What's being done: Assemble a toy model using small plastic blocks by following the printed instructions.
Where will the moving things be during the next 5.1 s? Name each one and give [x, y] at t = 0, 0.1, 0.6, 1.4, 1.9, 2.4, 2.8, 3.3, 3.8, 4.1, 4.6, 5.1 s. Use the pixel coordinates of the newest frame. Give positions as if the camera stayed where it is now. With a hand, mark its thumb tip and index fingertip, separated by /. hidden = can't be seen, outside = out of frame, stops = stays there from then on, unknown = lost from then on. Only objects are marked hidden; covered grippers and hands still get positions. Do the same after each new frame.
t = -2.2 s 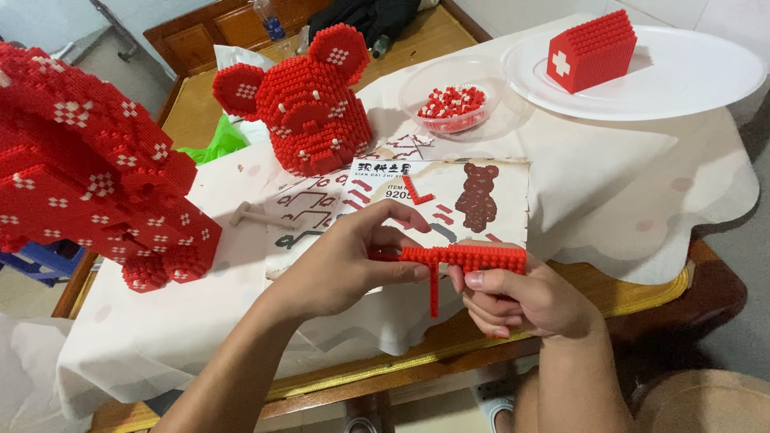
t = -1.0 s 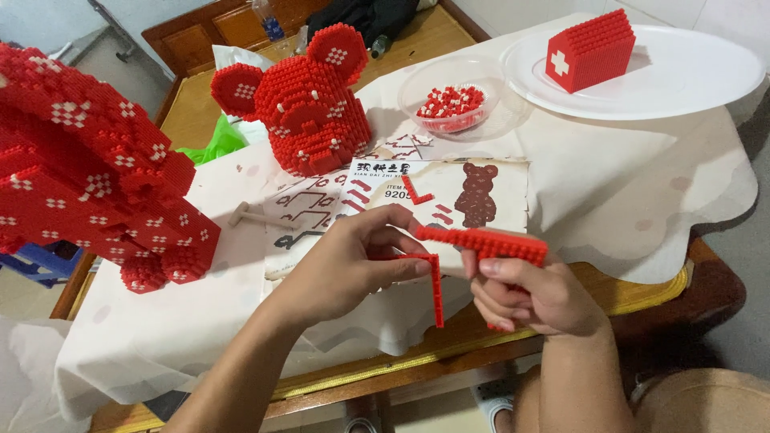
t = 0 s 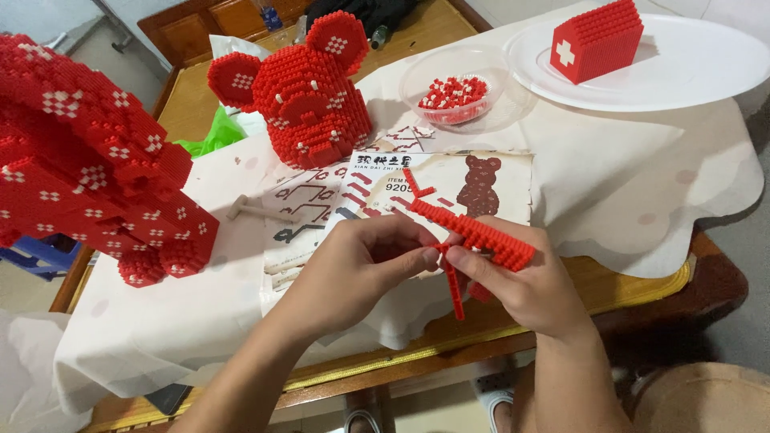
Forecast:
red pistol-shaped block assembly: [484, 236] [485, 236] [470, 280] [520, 212] [501, 227] [469, 227] [421, 245] [402, 268] [412, 262] [406, 262] [414, 263] [415, 264]
straight red block strip: [455, 286] [455, 286] [435, 323] [469, 247] [448, 280] [399, 284] [380, 279] [377, 283] stops
long L-shaped red block piece: [433, 249] [434, 249] hidden hidden [377, 215] stops
left hand: [436, 255]/[441, 259] [436, 254]/[440, 266] [402, 243]/[403, 251] [415, 225]/[428, 219] [445, 298]/[457, 278] [400, 295]/[408, 279] [384, 299]/[386, 268] [352, 285]/[381, 267] [373, 296]/[379, 281] stops
right hand: [454, 250]/[445, 251] [451, 252]/[443, 251] [440, 289]/[430, 273] [488, 214]/[483, 221] [475, 231]/[478, 252] [472, 225]/[436, 240] [434, 230]/[406, 274] [408, 251]/[387, 272] [414, 244]/[408, 253] [405, 247]/[400, 252] [396, 261]/[398, 257] [394, 267]/[399, 262]

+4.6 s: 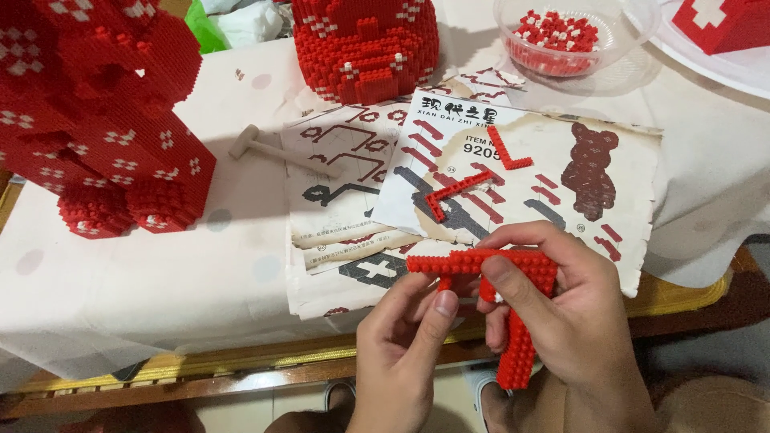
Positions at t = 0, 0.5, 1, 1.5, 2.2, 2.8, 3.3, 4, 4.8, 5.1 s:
red pistol-shaped block assembly: [511, 265] [511, 266] [509, 265] [508, 264] [511, 265] [502, 282] [565, 367] [564, 355] [536, 281] [533, 285]
straight red block strip: [444, 286] [444, 285] [436, 283] [435, 282] [435, 282] [412, 316] [384, 355] [392, 348] [436, 305] [443, 305]
left hand: [449, 299]/[451, 284] [448, 299]/[451, 278] [437, 295]/[440, 268] [437, 298]/[437, 268] [438, 297]/[441, 265] [439, 307]/[445, 275] [393, 370]/[402, 333] [398, 362]/[408, 328] [442, 322]/[440, 300] [451, 322]/[454, 287]
right hand: [490, 260]/[481, 251] [483, 266]/[483, 257] [483, 267]/[486, 257] [482, 263]/[486, 258] [485, 262]/[489, 258] [489, 297]/[496, 265] [515, 376]/[540, 318] [519, 366]/[533, 319] [521, 293]/[501, 254] [515, 295]/[496, 264]

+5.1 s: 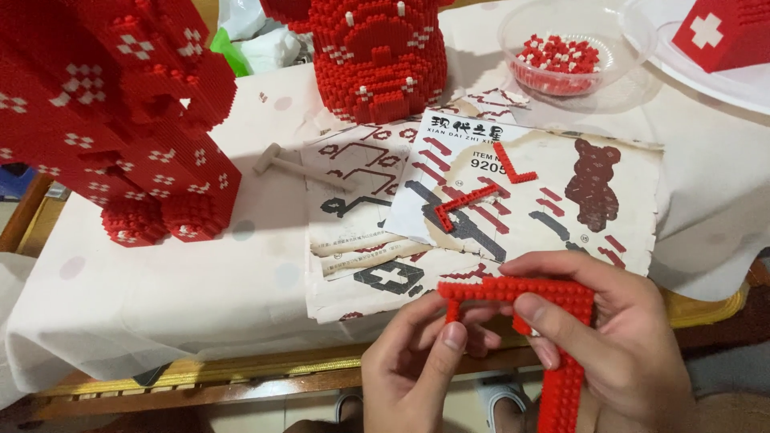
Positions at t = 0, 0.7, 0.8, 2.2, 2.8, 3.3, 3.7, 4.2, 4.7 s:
straight red block strip: [452, 312] [453, 314] [453, 314] [459, 321] [452, 310] [461, 315] [463, 317] [462, 324] [452, 328]
left hand: [460, 328]/[463, 295] [460, 329]/[460, 299] [460, 330]/[462, 295] [466, 328]/[470, 301] [454, 325]/[464, 288] [463, 334]/[471, 300] [464, 340]/[469, 293] [476, 344]/[469, 293] [473, 334]/[450, 303]
right hand: [521, 303]/[503, 273] [504, 296]/[487, 278] [504, 296]/[487, 278] [524, 301]/[523, 283] [510, 303]/[501, 276] [508, 306]/[491, 286] [507, 301]/[486, 281] [516, 300]/[496, 278] [532, 284]/[515, 273]

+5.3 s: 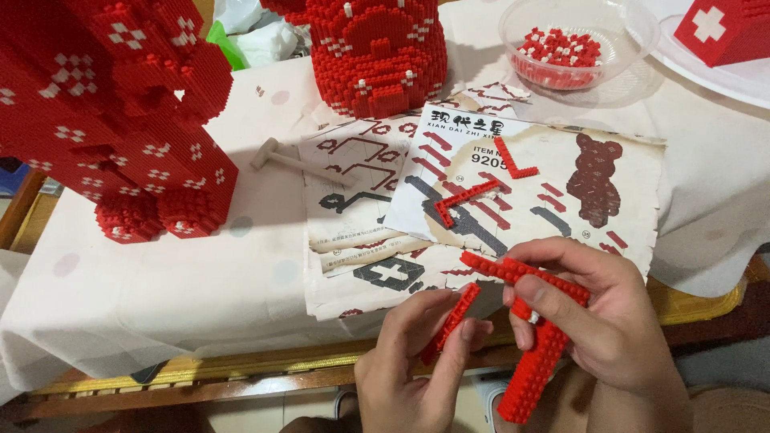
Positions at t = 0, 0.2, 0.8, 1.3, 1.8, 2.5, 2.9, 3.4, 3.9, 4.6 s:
red pistol-shaped block assembly: [547, 283] [547, 283] [546, 290] [569, 372] [617, 376] [573, 379] [555, 327] stops
straight red block strip: [451, 322] [453, 322] [462, 310] [461, 322] [496, 391] [484, 362] [480, 337] [465, 339] [465, 332] [470, 334]
left hand: [473, 329]/[454, 296] [474, 330]/[455, 295] [469, 330]/[469, 293] [466, 333]/[482, 304] [485, 381]/[503, 368] [493, 371]/[500, 350] [491, 355]/[491, 319] [470, 349]/[479, 315] [467, 349]/[469, 312] [470, 351]/[468, 310]
right hand: [526, 283]/[507, 267] [523, 286]/[507, 266] [516, 288]/[501, 270] [523, 383]/[540, 346] [538, 408]/[555, 393] [546, 390]/[546, 339] [521, 327]/[500, 298] [513, 329]/[496, 302] stops

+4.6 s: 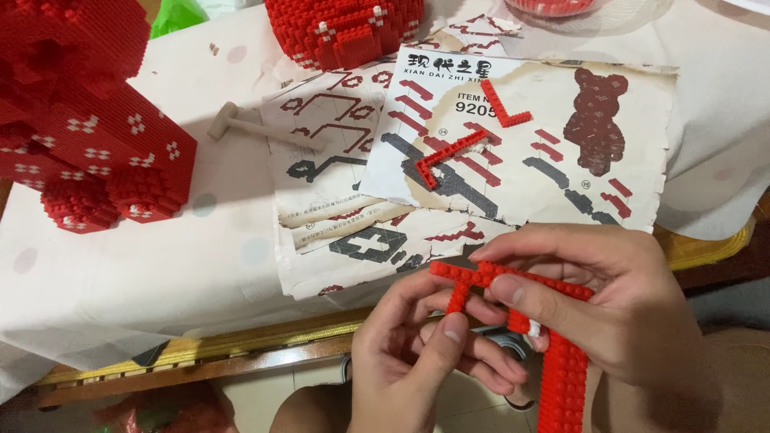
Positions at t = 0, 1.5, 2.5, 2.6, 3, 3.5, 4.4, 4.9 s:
red pistol-shaped block assembly: [544, 286] [540, 280] [541, 286] [543, 287] [551, 264] [548, 270] [650, 214] [630, 229]
straight red block strip: [457, 301] [459, 291] [466, 298] [468, 300] [472, 287] [466, 287] [562, 212] [531, 246]
long L-shaped red block piece: [450, 150] [450, 150] [450, 150] [450, 150] [450, 150] [450, 150] [452, 128] [463, 237]
left hand: [458, 318]/[455, 275] [458, 306]/[465, 282] [475, 314]/[472, 293] [476, 314]/[474, 293] [479, 313]/[474, 266] [474, 302]/[475, 262] [449, 153]/[440, 159] [456, 253]/[472, 251]
right hand: [500, 290]/[483, 259] [487, 287]/[481, 267] [493, 295]/[489, 272] [494, 295]/[488, 271] [504, 271]/[490, 255] [503, 282]/[485, 257] [629, 176]/[598, 167] [589, 219]/[565, 187]

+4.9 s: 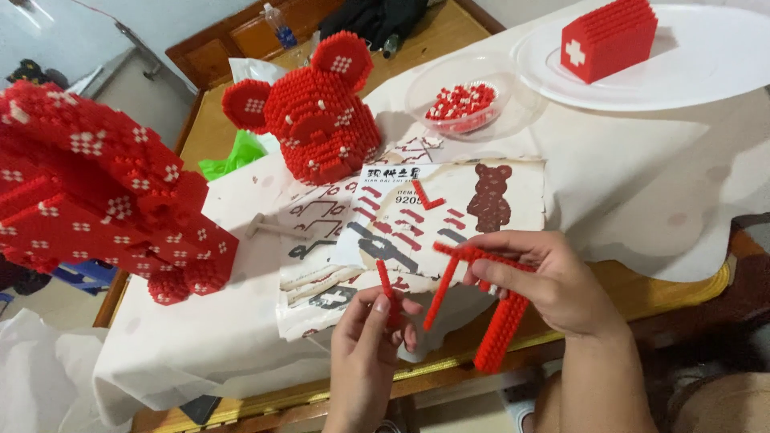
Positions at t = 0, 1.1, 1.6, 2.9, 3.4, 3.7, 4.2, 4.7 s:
red pistol-shaped block assembly: [508, 274] [464, 290] [469, 289] [468, 291] [410, 303] [390, 293] [358, 283] [335, 280]
straight red block strip: [440, 292] [415, 330] [419, 332] [529, 329] [471, 333] [427, 342] [417, 307] [390, 297]
long L-shaped red block piece: [387, 289] [408, 328] [412, 331] [408, 345] [405, 354] [375, 325] [348, 314] [331, 309]
left hand: [384, 300]/[401, 299] [403, 333]/[416, 338] [407, 336]/[421, 343] [408, 340]/[427, 351] [396, 360]/[419, 365] [371, 333]/[392, 341] [339, 326]/[358, 327] [322, 326]/[337, 317]
right hand: [474, 270]/[462, 249] [440, 299]/[431, 283] [442, 299]/[433, 285] [514, 284]/[486, 264] [439, 291]/[421, 277] [417, 290]/[401, 276] [425, 276]/[412, 260] [409, 312]/[401, 321]

